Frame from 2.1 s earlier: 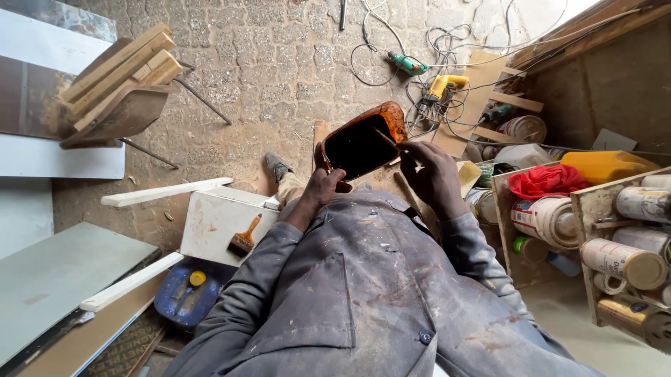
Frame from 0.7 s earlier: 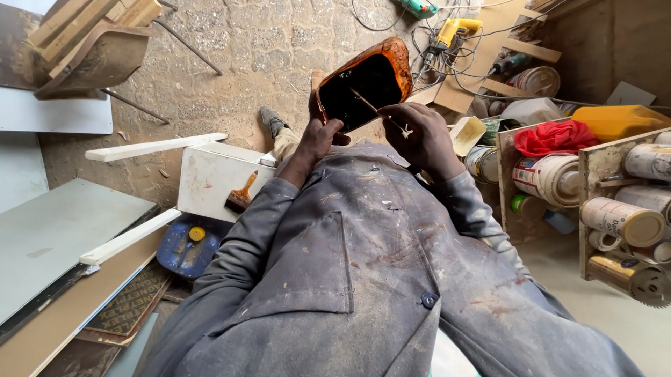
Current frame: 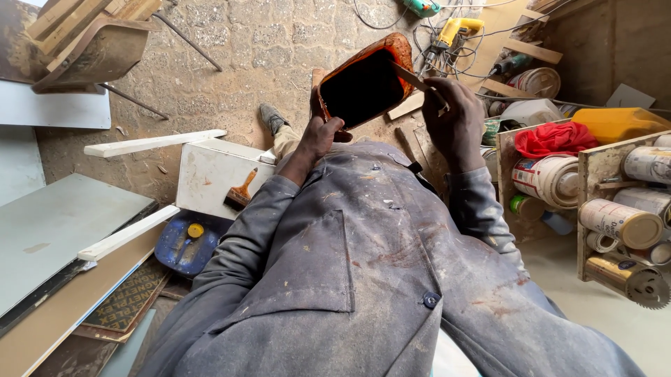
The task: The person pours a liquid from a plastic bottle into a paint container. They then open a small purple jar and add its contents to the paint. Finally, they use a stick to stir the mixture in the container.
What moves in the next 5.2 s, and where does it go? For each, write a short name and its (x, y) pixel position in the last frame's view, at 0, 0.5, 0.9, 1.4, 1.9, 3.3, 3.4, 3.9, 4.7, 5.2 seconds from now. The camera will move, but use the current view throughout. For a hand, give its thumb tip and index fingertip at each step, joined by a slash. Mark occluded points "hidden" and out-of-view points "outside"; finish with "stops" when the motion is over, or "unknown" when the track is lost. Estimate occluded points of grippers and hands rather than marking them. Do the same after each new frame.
flat wooden stirring stick: (417, 83) (371, 115) (405, 86) (407, 88) (377, 108) (406, 91) (413, 87) (375, 117) (414, 96) (372, 118)
left hand: (357, 120)/(348, 121) (341, 125)/(331, 108) (357, 118)/(345, 111) (352, 120)/(342, 118) (338, 126)/(326, 112) (340, 123)/(328, 109) (341, 124)/(332, 110) (340, 128)/(326, 111) (356, 125)/(338, 105) (345, 126)/(334, 111)
right hand: (426, 91)/(423, 79) (379, 124)/(373, 116) (421, 94)/(418, 82) (411, 102)/(407, 90) (392, 115)/(385, 108) (418, 100)/(414, 86) (425, 98)/(420, 81) (384, 125)/(377, 116) (417, 102)/(412, 91) (385, 128)/(379, 118)

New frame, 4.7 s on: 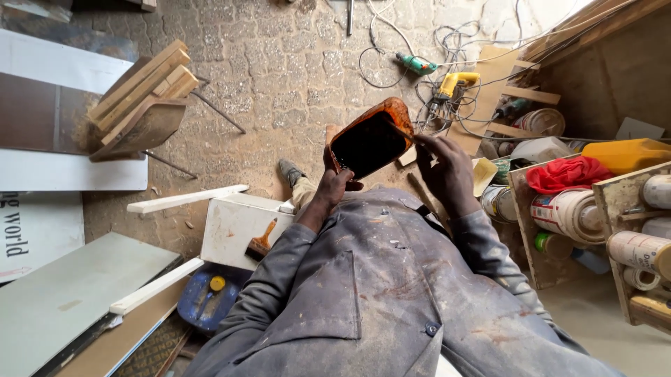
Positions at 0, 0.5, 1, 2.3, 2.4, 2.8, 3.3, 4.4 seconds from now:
flat wooden stirring stick: (412, 142) (376, 163) (411, 136) (406, 137) (404, 143) (370, 168) (407, 139) (407, 151)
left hand: (363, 170)/(347, 155) (354, 173)/(345, 160) (366, 167)/(360, 173) (353, 171)/(336, 155) (357, 174)/(338, 161) (353, 173)/(337, 155) (351, 170)/(334, 149) (359, 182)/(341, 165)
right hand: (416, 147)/(410, 138) (388, 171)/(382, 162) (426, 138)/(423, 128) (421, 141)/(416, 131) (411, 147)/(405, 139) (382, 174)/(374, 165) (424, 144)/(416, 135) (422, 159)/(416, 150)

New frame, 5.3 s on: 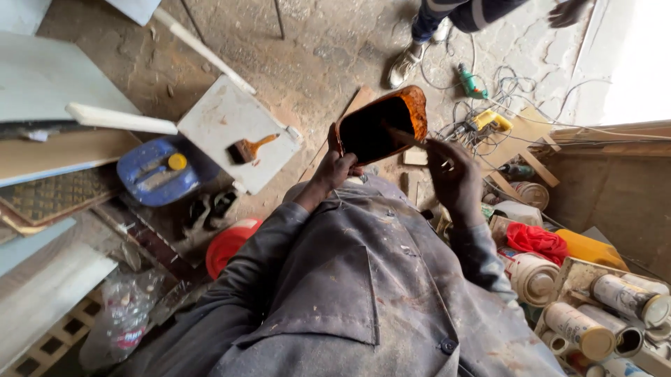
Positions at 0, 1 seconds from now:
orange-stained plastic paint container: (381, 127) (237, 192)
flat wooden stirring stick: (411, 140) (240, 216)
left hand: (355, 155)/(342, 130) (222, 230)/(197, 206)
right hand: (428, 149)/(424, 141) (256, 217)/(252, 212)

